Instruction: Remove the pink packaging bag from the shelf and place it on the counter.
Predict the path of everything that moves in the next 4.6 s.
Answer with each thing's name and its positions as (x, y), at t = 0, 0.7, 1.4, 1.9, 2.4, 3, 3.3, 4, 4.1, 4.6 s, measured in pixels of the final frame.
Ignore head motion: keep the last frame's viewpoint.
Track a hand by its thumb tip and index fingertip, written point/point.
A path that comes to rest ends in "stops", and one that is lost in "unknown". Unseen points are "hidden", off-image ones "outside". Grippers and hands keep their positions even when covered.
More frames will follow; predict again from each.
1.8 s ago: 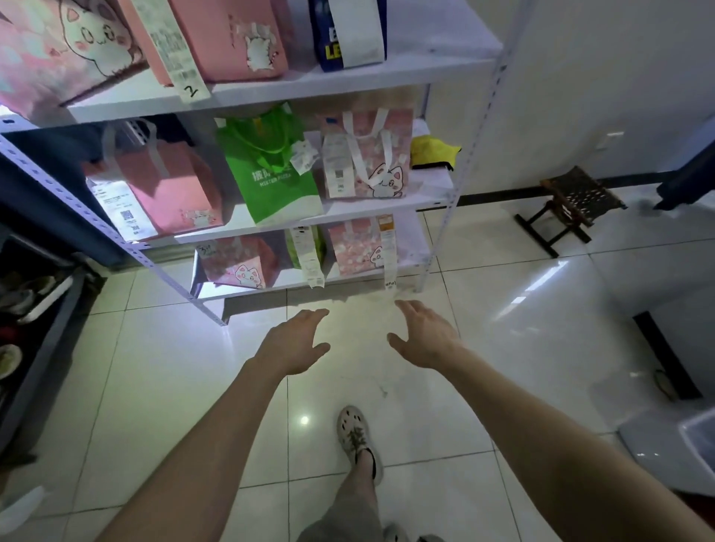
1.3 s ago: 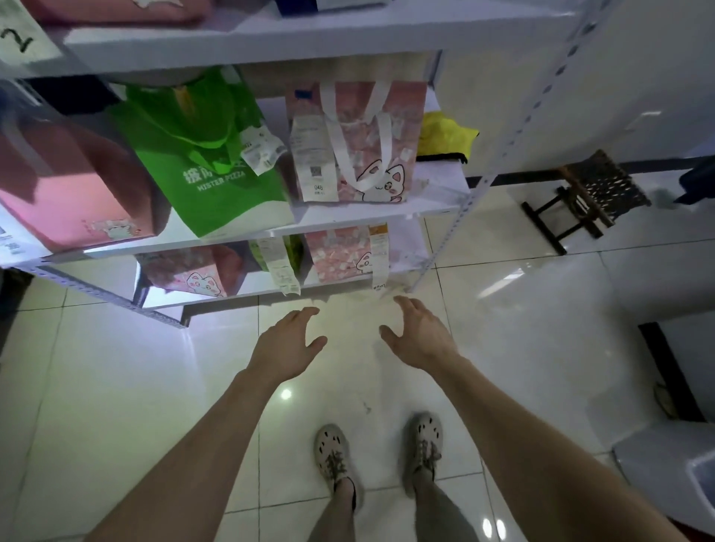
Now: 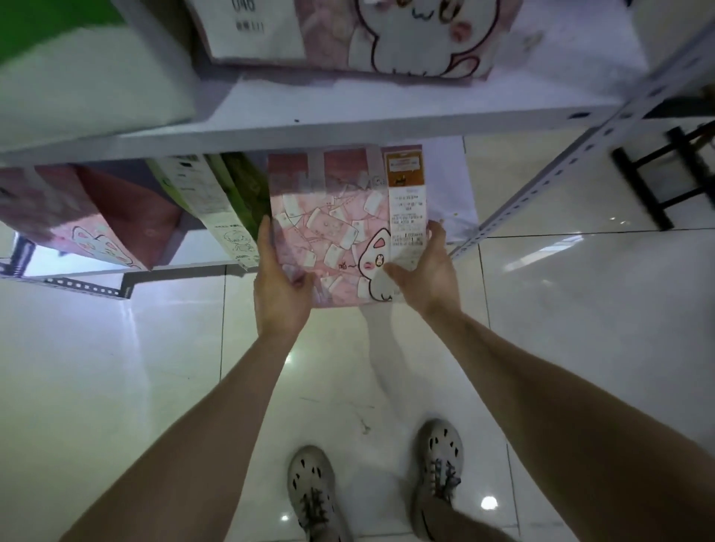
pink cat-print bag with long receipt: (346, 227) (462, 371) hidden hidden hidden hidden hidden hidden hidden hidden
left hand: (310, 270)/(264, 220) (275, 370)/(305, 255) unknown
right hand: (390, 264)/(423, 227) (492, 461)/(634, 344) unknown

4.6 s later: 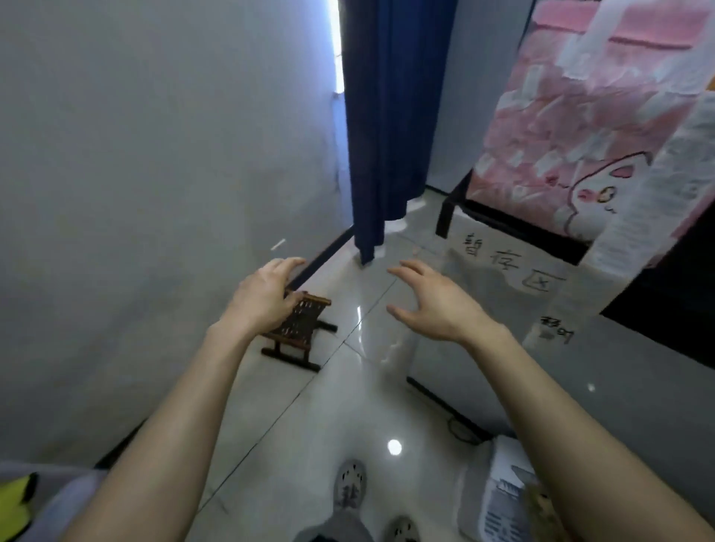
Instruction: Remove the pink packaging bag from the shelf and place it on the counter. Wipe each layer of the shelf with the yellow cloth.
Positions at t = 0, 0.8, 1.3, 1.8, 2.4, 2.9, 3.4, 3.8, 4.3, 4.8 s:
yellow cloth with black trim: (13, 506) (13, 506) (13, 506) (13, 506) (13, 506) outside outside outside outside outside
left hand: (302, 292)/(305, 260) outside outside outside outside outside outside outside outside outside
right hand: (388, 303)/(389, 261) (79, 387)/(59, 363) (34, 421)/outside outside outside outside outside outside (1, 536)/outside outside

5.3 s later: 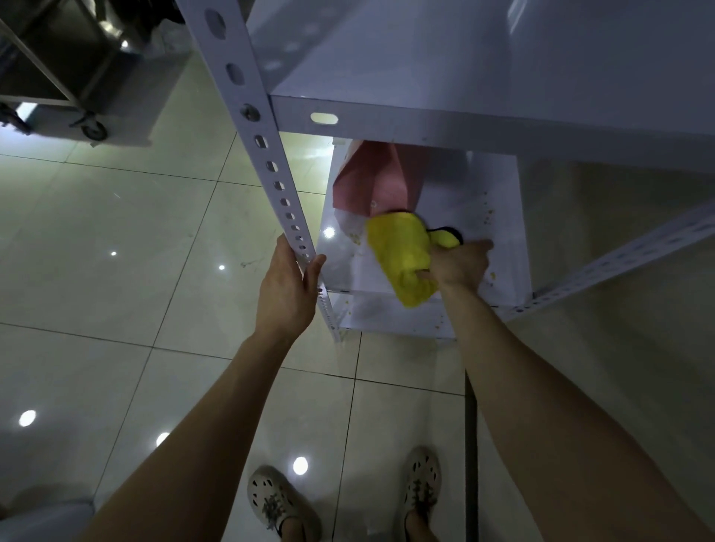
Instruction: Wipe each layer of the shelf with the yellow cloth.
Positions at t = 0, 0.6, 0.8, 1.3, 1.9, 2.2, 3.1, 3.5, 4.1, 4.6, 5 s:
yellow cloth with black trim: (404, 255) (394, 261) (375, 249) (377, 263) (362, 247) (359, 249) (452, 253) (480, 231) (481, 189) (458, 252) (388, 265)
left hand: (319, 253)/(299, 238) (313, 230)/(290, 226) (310, 230)/(287, 221) (315, 229)/(285, 215) (325, 263)/(308, 254) (322, 258)/(307, 252) (380, 291)/(372, 265) (422, 291)/(416, 256) (429, 302)/(417, 257) (357, 305)/(341, 284) (307, 292)/(284, 271)
right hand: (435, 249)/(477, 245) (407, 290)/(399, 263) (385, 271)/(373, 237) (383, 282)/(376, 257) (358, 269)/(363, 252) (355, 264)/(352, 240) (454, 273)/(456, 256) (472, 251)/(476, 235) (464, 206)/(482, 182) (448, 271)/(450, 243) (382, 277)/(378, 253)

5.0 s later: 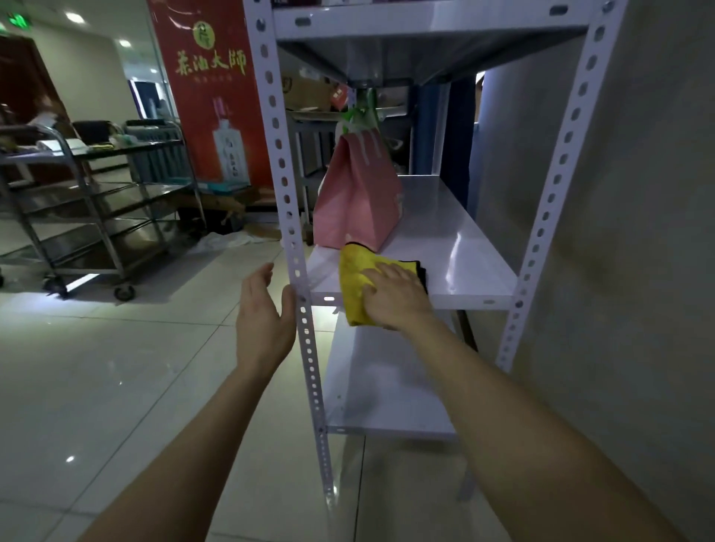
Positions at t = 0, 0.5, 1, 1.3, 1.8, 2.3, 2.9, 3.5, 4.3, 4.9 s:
yellow cloth with black trim: (374, 282) (345, 284) (455, 281) (444, 247) (447, 260) (448, 226) (447, 269) (413, 285) (401, 398) (354, 407)
left hand: (288, 285)/(268, 265) (298, 247)/(284, 224) (385, 288)/(380, 266) (401, 300)/(387, 265) (400, 299)/(387, 263) (400, 299)/(386, 263) (327, 331)/(313, 301) (315, 366)/(302, 330) (318, 387)/(295, 359) (318, 366)/(304, 349)
right hand: (368, 288)/(364, 274) (332, 294)/(332, 280) (453, 285)/(447, 268) (433, 254)/(439, 240) (444, 267)/(444, 254) (429, 236)/(450, 221) (438, 277)/(440, 261) (404, 297)/(403, 271) (412, 417)/(409, 394) (344, 420)/(338, 409)

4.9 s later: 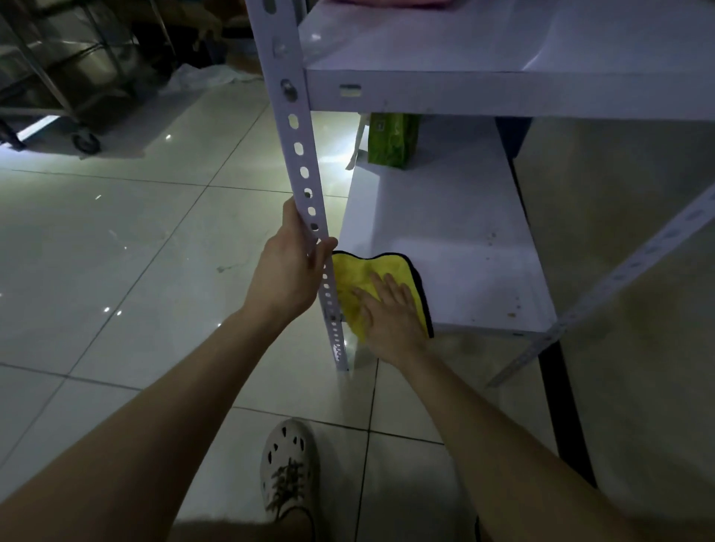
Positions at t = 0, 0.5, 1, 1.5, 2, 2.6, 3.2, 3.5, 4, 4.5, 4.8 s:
yellow cloth with black trim: (378, 291) (377, 221) (373, 285) (368, 234) (371, 261) (369, 269) (497, 264) (481, 206) (482, 292) (460, 207) (363, 240)
left hand: (329, 237)/(306, 210) (326, 239)/(302, 210) (330, 238)/(305, 213) (328, 239)/(305, 211) (329, 239)/(305, 213) (327, 236)/(305, 219) (381, 341)/(392, 298) (368, 361)/(389, 304) (373, 358)/(391, 305) (364, 368)/(389, 304) (364, 368)/(389, 303)
right hand: (364, 307)/(356, 292) (365, 227)/(359, 214) (353, 297)/(346, 281) (350, 242)/(348, 226) (358, 274)/(353, 258) (355, 284)/(351, 266) (480, 276)/(482, 256) (466, 216)/(472, 199) (466, 312)/(466, 289) (439, 220)/(445, 203) (353, 255)/(348, 238)

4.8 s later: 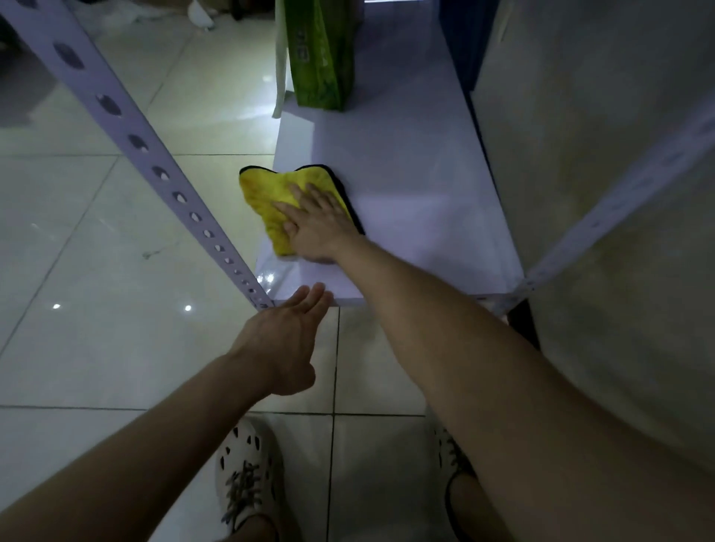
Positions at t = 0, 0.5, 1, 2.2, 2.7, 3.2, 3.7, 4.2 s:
yellow cloth with black trim: (296, 204) (429, 204) (397, 242) (408, 341) (376, 477) (274, 473) (302, 492) hidden
left hand: (306, 361)/(330, 279) (284, 353)/(310, 305) (241, 328)/(257, 298) (259, 396)/(268, 348) (172, 540)/(188, 459) (187, 468)/(189, 408) outside unknown
right hand: (284, 224)/(278, 204) (402, 219)/(410, 194) (382, 263)/(384, 234) (408, 335)/(397, 297) (385, 482)/(383, 410) (288, 473)/(277, 437) (341, 539)/(326, 454) unknown

